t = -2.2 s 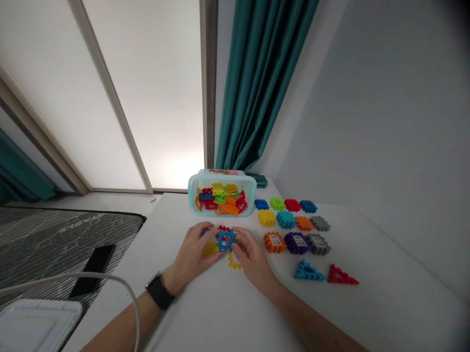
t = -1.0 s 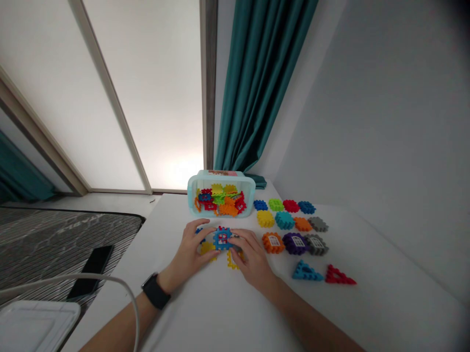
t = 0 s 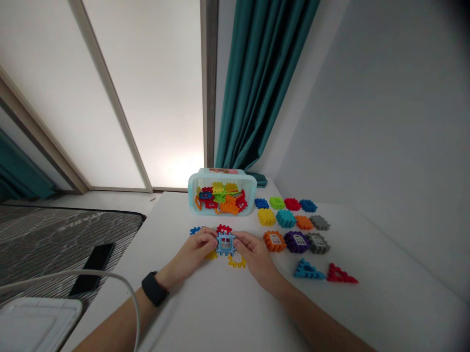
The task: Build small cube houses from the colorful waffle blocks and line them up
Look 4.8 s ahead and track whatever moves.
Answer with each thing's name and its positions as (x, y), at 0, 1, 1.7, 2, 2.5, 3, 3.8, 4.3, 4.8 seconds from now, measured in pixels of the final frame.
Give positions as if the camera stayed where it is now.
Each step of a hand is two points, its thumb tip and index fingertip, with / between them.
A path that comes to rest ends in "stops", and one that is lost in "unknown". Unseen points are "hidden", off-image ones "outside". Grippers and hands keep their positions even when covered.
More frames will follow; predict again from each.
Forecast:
teal-blue square window block: (225, 243) (223, 237) (230, 238) (242, 232) (287, 222) (311, 210) (314, 201) stops
left hand: (219, 240)/(216, 255) (217, 251)/(218, 230) (223, 250)/(224, 229) (235, 242)/(234, 224) (282, 234)/(279, 216) (307, 221)/(304, 206) (312, 205)/(310, 198) (309, 204)/(305, 199) (308, 205)/(304, 200)
right hand: (232, 241)/(226, 240) (229, 254)/(227, 243) (235, 249)/(232, 241) (246, 241)/(242, 234) (296, 231)/(287, 223) (319, 218)/(313, 211) (321, 206)/(317, 198) (320, 207)/(316, 201) (320, 208)/(315, 204)

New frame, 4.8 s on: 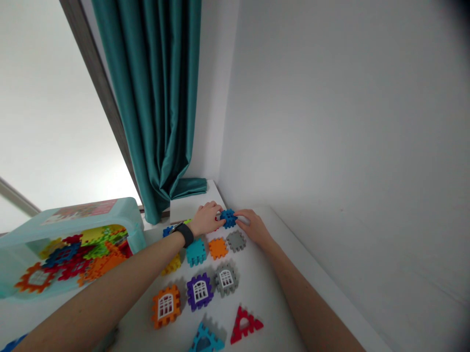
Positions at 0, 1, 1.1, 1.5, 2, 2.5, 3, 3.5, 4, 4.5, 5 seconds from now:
left hand: (224, 222)/(223, 215) (224, 224)/(222, 217) (224, 224)/(221, 218) (224, 226)/(220, 219) (224, 223)/(222, 213) (219, 226)/(220, 217) (208, 237)/(209, 233) (133, 273)/(145, 262) (2, 330)/(31, 311) (41, 342)/(59, 329) outside/(59, 329)
right hand: (236, 221)/(232, 217) (236, 223)/(231, 219) (236, 223)/(231, 219) (235, 224)/(230, 220) (237, 221)/(232, 217) (231, 229)/(224, 225) (222, 243)/(212, 238) (161, 264)/(151, 261) (92, 288)/(86, 288) (75, 321)/(64, 312) (80, 336)/(76, 313)

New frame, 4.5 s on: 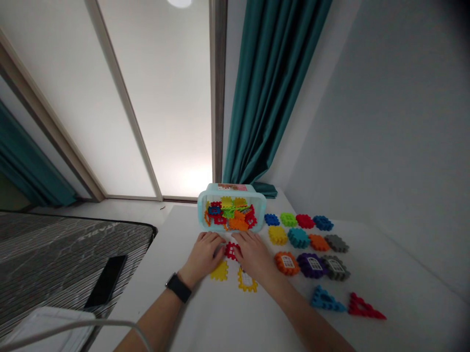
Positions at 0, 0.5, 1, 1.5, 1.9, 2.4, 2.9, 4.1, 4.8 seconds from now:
left hand: (222, 249)/(226, 247) (221, 254)/(226, 247) (225, 254)/(232, 247) (226, 247)/(227, 239) (229, 261)/(234, 241) (226, 253)/(225, 235) (226, 253)/(224, 234) (226, 254)/(225, 234) (229, 254)/(228, 235)
right hand: (236, 246)/(229, 239) (233, 257)/(232, 243) (236, 255)/(232, 242) (240, 249)/(239, 239) (244, 246)/(238, 245) (243, 254)/(237, 242) (242, 254)/(235, 246) (242, 255)/(236, 241) (244, 255)/(237, 247)

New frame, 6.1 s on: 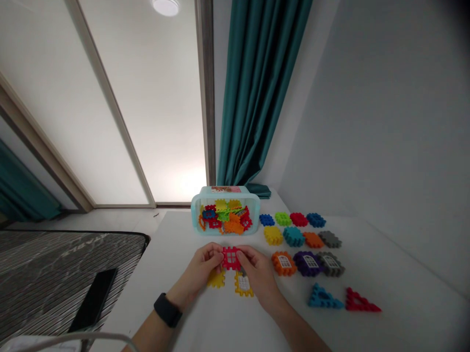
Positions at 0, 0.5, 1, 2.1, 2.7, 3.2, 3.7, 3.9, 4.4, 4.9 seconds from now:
red square window block: (231, 258) (231, 251) (234, 254) (232, 247) (254, 242) (304, 229) (304, 218) (301, 217) stops
left hand: (227, 254)/(224, 258) (229, 263)/(226, 250) (231, 272)/(229, 249) (225, 261)/(228, 251) (248, 253)/(250, 246) (299, 240)/(299, 233) (298, 226)/(298, 223) (298, 231)/(299, 223) stops
right hand: (236, 251)/(231, 253) (244, 257)/(235, 257) (246, 261)/(235, 260) (239, 258)/(231, 253) (264, 253)/(253, 246) (314, 239)/(307, 231) (314, 222)/(308, 219) (310, 221)/(305, 218) stops

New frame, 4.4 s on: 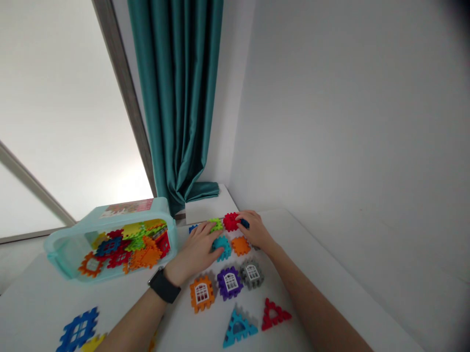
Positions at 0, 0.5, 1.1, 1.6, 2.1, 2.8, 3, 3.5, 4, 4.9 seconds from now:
royal blue square window block: (79, 330) (79, 330) (79, 330) (79, 330) (79, 330) (79, 330) (79, 330) (79, 330) (84, 326) (95, 321)
left hand: (222, 248)/(226, 233) (221, 247)/(225, 233) (220, 246)/(223, 232) (220, 246)/(223, 232) (220, 254)/(222, 237) (165, 271)/(170, 257) (126, 286)/(137, 277) (73, 330)/(88, 310) outside/(84, 320) outside
right hand: (239, 225)/(235, 223) (238, 226)/(235, 224) (239, 226)/(235, 224) (239, 227)/(235, 225) (233, 231)/(228, 231) (195, 260)/(190, 262) (167, 272)/(163, 274) (134, 320)/(130, 315) (136, 315)/(128, 318) (105, 350)/(85, 344)

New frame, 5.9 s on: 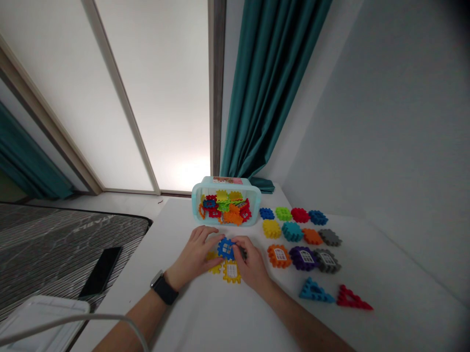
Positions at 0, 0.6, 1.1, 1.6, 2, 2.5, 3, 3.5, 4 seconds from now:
left hand: (222, 258)/(224, 238) (218, 253)/(224, 240) (218, 250)/(220, 236) (214, 239)/(218, 248) (216, 239)/(217, 241) (217, 240)/(217, 237) (222, 246)/(220, 241) (222, 252)/(223, 236) (221, 250)/(221, 232)
right hand: (235, 248)/(231, 243) (231, 247)/(228, 231) (230, 244)/(230, 233) (231, 244)/(229, 245) (229, 240)/(229, 246) (228, 244)/(226, 242) (233, 246)/(227, 246) (229, 254)/(225, 233) (231, 251)/(226, 234)

